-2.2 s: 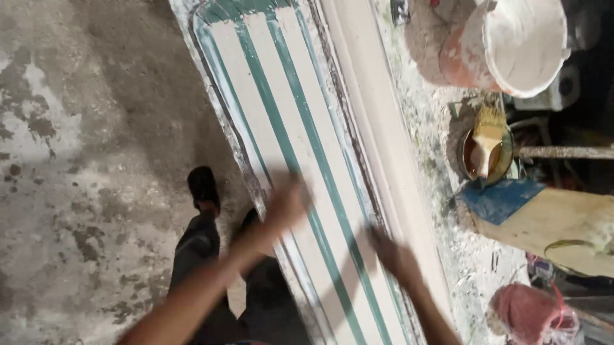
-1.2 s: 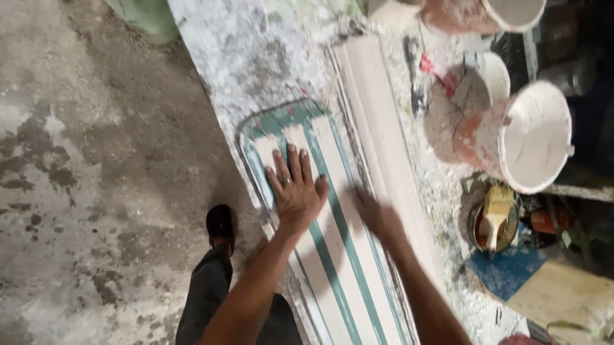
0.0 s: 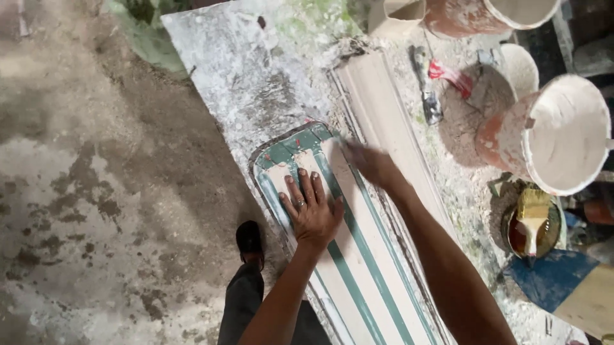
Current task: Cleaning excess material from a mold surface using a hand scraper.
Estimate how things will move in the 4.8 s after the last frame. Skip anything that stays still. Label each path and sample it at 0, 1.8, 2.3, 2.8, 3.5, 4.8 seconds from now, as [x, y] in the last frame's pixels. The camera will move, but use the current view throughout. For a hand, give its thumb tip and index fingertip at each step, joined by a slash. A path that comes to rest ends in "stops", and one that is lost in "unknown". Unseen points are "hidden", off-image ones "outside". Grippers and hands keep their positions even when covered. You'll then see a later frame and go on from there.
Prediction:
hand scraper: [345, 148] outside outside outside outside outside
right hand: [347, 158]/[345, 148] outside outside outside outside outside

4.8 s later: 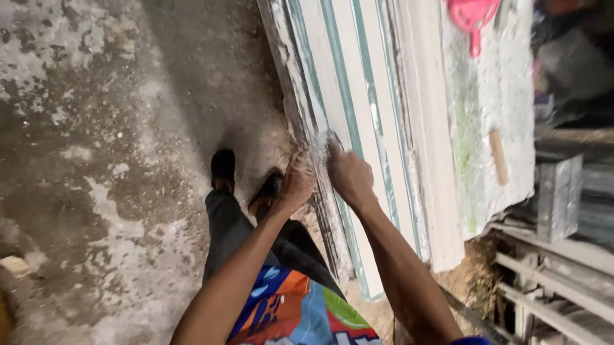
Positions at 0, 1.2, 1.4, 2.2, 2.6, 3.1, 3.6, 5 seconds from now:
hand scraper: [332, 145] [291, 3] [299, 54] outside outside outside outside outside
left hand: [309, 163]/[308, 145] [130, 146]/[122, 143] [129, 112]/[122, 110] outside outside outside outside outside
right hand: [325, 167]/[330, 152] [287, 21]/[298, 15] [293, 59]/[300, 49] outside outside outside outside outside

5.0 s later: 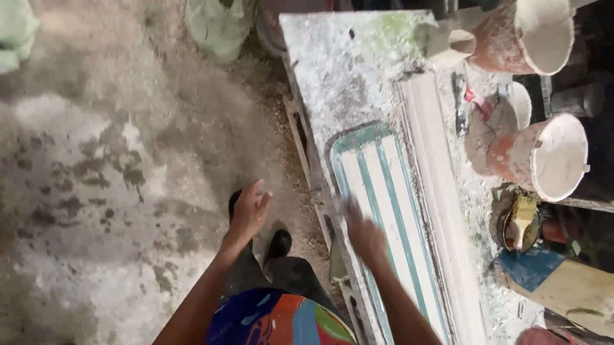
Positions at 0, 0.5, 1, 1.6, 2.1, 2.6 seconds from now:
hand scraper: [350, 206] [344, 172] [348, 170] [348, 160] [349, 201] [332, 160]
left hand: [269, 188]/[259, 180] [256, 179]/[246, 171] [349, 151]/[348, 128] [355, 143]/[353, 145] [362, 135]/[354, 137] [360, 140]/[352, 140]
right hand: [337, 211]/[344, 203] [334, 183]/[338, 168] [341, 177]/[345, 162] [341, 177]/[344, 157] [345, 214]/[349, 193] [324, 173]/[338, 154]

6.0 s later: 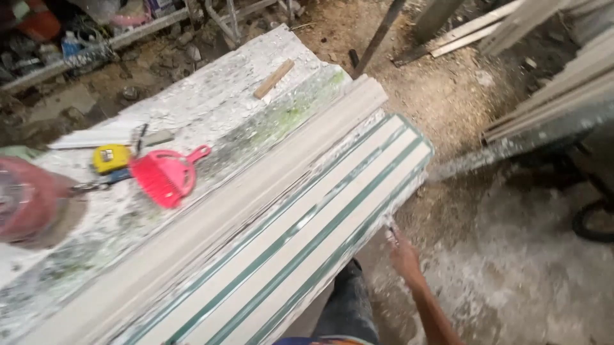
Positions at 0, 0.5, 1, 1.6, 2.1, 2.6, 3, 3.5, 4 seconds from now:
hand scraper: [391, 231] [417, 119] [404, 122] [397, 128] [358, 163] [323, 193] [324, 194] [302, 220] [269, 258]
right hand: [390, 234]/[390, 221] [423, 116]/[410, 116] [415, 126]/[398, 122] [407, 128]/[392, 129] [371, 164]/[355, 167] [335, 195]/[321, 195] [336, 195]/[323, 196] [313, 222]/[300, 220] [276, 262]/[264, 257]

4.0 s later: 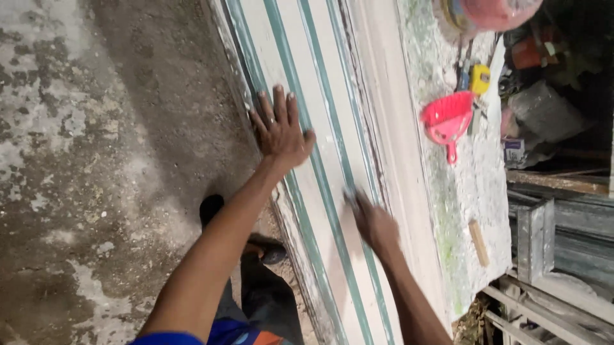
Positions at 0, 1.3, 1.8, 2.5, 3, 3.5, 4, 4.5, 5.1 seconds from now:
hand scraper: [354, 197] outside outside outside outside outside outside [326, 191] [331, 156]
left hand: [311, 132]/[290, 95] [294, 98]/[284, 67] outside outside outside outside outside outside outside
right hand: [351, 205]/[353, 190] outside outside outside outside outside outside [316, 196]/[334, 180] [320, 161]/[324, 150]

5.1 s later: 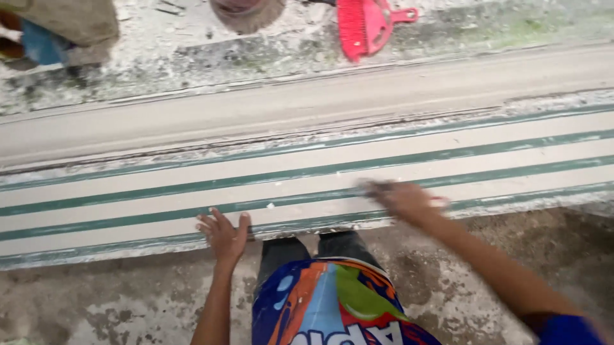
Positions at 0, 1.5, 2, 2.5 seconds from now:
hand scraper: [376, 189] [402, 183] outside [548, 137]
left hand: [245, 217]/[212, 211] [263, 219]/[246, 212] unknown
right hand: [379, 204]/[370, 191] [411, 193]/[396, 182] outside [561, 148]/[546, 138]

